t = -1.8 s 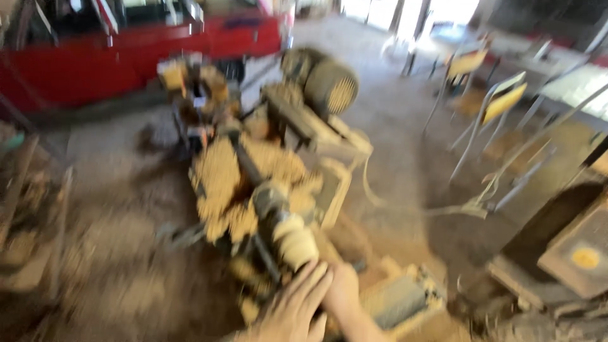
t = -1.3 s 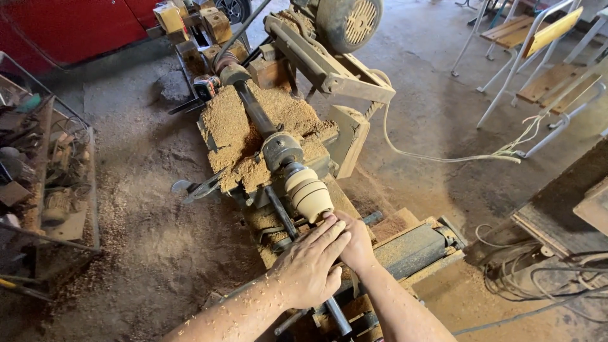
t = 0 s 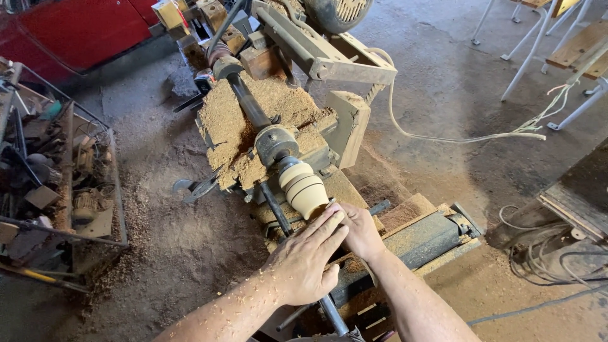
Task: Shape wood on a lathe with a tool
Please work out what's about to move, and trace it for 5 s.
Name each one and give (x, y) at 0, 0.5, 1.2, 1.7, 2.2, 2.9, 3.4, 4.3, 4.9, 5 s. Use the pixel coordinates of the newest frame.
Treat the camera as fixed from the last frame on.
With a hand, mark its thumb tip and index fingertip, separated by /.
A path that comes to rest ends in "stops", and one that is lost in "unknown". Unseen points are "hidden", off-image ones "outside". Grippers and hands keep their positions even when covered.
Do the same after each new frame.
reddish sandpaper strip: (331, 203) (325, 201) (321, 206) (318, 209) (318, 210) (316, 212) (350, 280) (350, 254) (317, 213) (316, 212)
left hand: (333, 266)/(345, 226) (334, 268)/(344, 221) (327, 267)/(337, 224) (324, 270)/(335, 226) (324, 267)/(338, 229) (319, 261)/(331, 237) (328, 280)/(329, 276) (353, 330)/(351, 307) (337, 283)/(340, 243) (337, 281)/(340, 241)
right hand: (331, 209)/(324, 220) (331, 202)/(321, 208) (321, 195)/(337, 226) (327, 205)/(342, 225) (329, 208)/(351, 221) (331, 216)/(343, 223) (358, 289)/(367, 281) (358, 255)/(348, 259) (320, 216)/(332, 234) (319, 215)/(335, 234)

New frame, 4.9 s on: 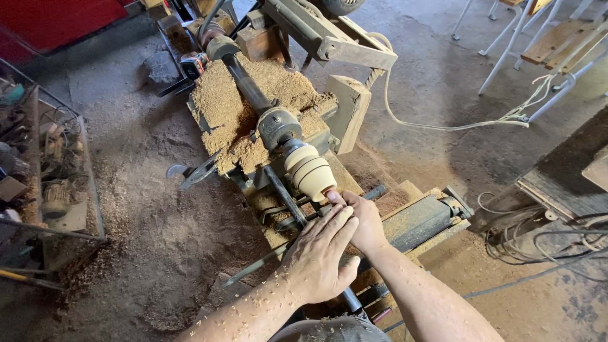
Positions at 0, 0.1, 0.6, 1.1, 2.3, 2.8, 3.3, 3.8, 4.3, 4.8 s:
reddish sandpaper strip: (329, 192) (329, 191) (331, 190) (336, 188) (337, 184) (329, 189) (344, 181) (326, 177) (326, 182) (331, 178)
left hand: (354, 258)/(357, 219) (354, 256)/(356, 217) (353, 252)/(356, 212) (354, 250)/(360, 210) (348, 245)/(355, 204) (345, 241)/(353, 211) (341, 224)/(340, 210) (309, 196)/(318, 195) (307, 187)/(323, 180) (317, 186)/(326, 185)
right hand: (330, 196)/(340, 214) (329, 195)/(344, 214) (330, 190)/(345, 208) (340, 187)/(329, 196) (340, 184)/(351, 201) (335, 191)/(354, 202) (347, 187)/(339, 182) (320, 171)/(323, 173) (318, 174)/(333, 180) (327, 176)/(343, 182)

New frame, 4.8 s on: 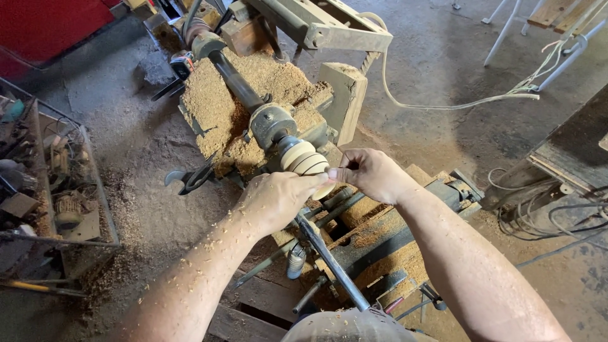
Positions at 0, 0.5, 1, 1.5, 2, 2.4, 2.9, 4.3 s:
reddish sandpaper strip: (329, 176) (326, 180) (331, 183) (329, 176) (332, 183) (318, 169) stops
left hand: (314, 186)/(324, 184) (310, 190)/(326, 181) (308, 198)/(329, 185) (310, 187)/(325, 175) (313, 198)/(333, 183) (301, 180)/(318, 167) (300, 187)/(319, 170) (301, 191)/(316, 178)
right hand: (325, 174)/(343, 178) (324, 174)/(343, 179) (332, 183)/(350, 183) (327, 174)/(344, 177) (331, 180)/(347, 183) (322, 166)/(334, 166) (317, 169)/(329, 170) (311, 176)/(318, 172)

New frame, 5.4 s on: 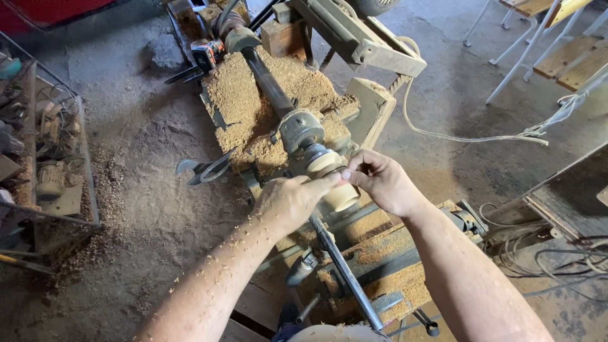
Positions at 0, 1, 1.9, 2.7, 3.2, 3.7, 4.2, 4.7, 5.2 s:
reddish sandpaper strip: (342, 175) (342, 183) (335, 186) (329, 163) (321, 167) (320, 168) (330, 170) (323, 168) (333, 172)
left hand: (324, 186)/(341, 175) (327, 197)/(343, 188) (326, 204)/(331, 186) (306, 194)/(326, 166) (306, 193)/(320, 169) (317, 189)/(320, 178) (317, 195)/(327, 173) (310, 193)/(321, 172) (316, 196)/(331, 176)
right hand: (338, 175)/(344, 175) (340, 182)/(348, 184) (334, 179)/(342, 186) (330, 161)/(338, 171) (328, 175)/(324, 169) (323, 182)/(321, 173) (332, 190)/(330, 172) (323, 191)/(323, 171) (339, 196)/(336, 176)

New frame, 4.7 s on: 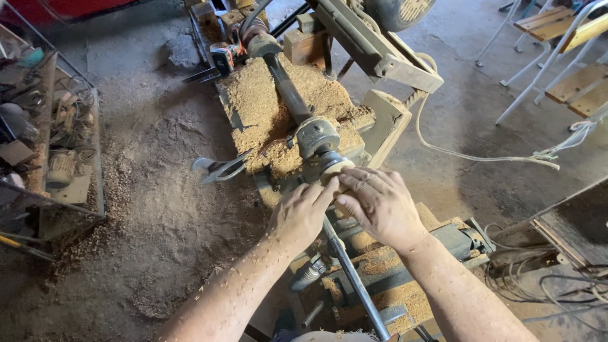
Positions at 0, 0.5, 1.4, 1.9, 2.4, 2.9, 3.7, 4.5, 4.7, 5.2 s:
reddish sandpaper strip: (338, 177) (348, 181) (348, 179) (346, 177) (349, 180) (364, 197) (339, 167) (338, 166) (339, 162) (332, 167)
left hand: (323, 201)/(336, 181) (329, 204)/(345, 185) (332, 194)/(343, 179) (332, 194)/(343, 178) (331, 204)/(343, 182) (343, 221)/(359, 200) (326, 189)/(321, 190) (318, 184)/(329, 171) (326, 175)/(333, 166) (320, 171)/(315, 176)
right hand: (338, 199)/(339, 180) (354, 205)/(351, 185) (348, 194)/(349, 177) (346, 197)/(349, 177) (351, 204)/(351, 177) (367, 226)/(365, 196) (339, 194)/(343, 167) (346, 159)/(354, 160) (340, 146)/(350, 165) (338, 151)/(355, 159)

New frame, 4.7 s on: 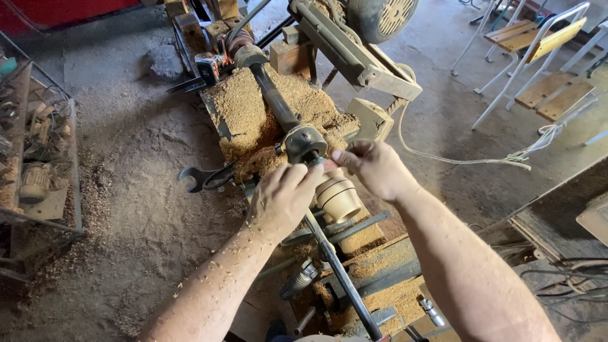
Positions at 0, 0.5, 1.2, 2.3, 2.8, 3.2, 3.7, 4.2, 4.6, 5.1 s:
left hand: (315, 179)/(323, 170) (310, 175)/(305, 181) (311, 176)/(303, 180) (320, 181)/(308, 185) (317, 182)/(306, 186) (311, 176)/(300, 180) (316, 182)/(304, 186) (314, 176)/(304, 178) (312, 174)/(299, 177) (319, 180)/(307, 184)
right hand: (328, 150)/(338, 168) (326, 155)/(343, 163) (326, 162)/(341, 172) (335, 166)/(351, 166) (332, 167)/(349, 165) (330, 162)/(347, 169) (338, 171)/(350, 165) (339, 171)/(349, 165) (336, 171)/(345, 166) (340, 163)/(349, 161)

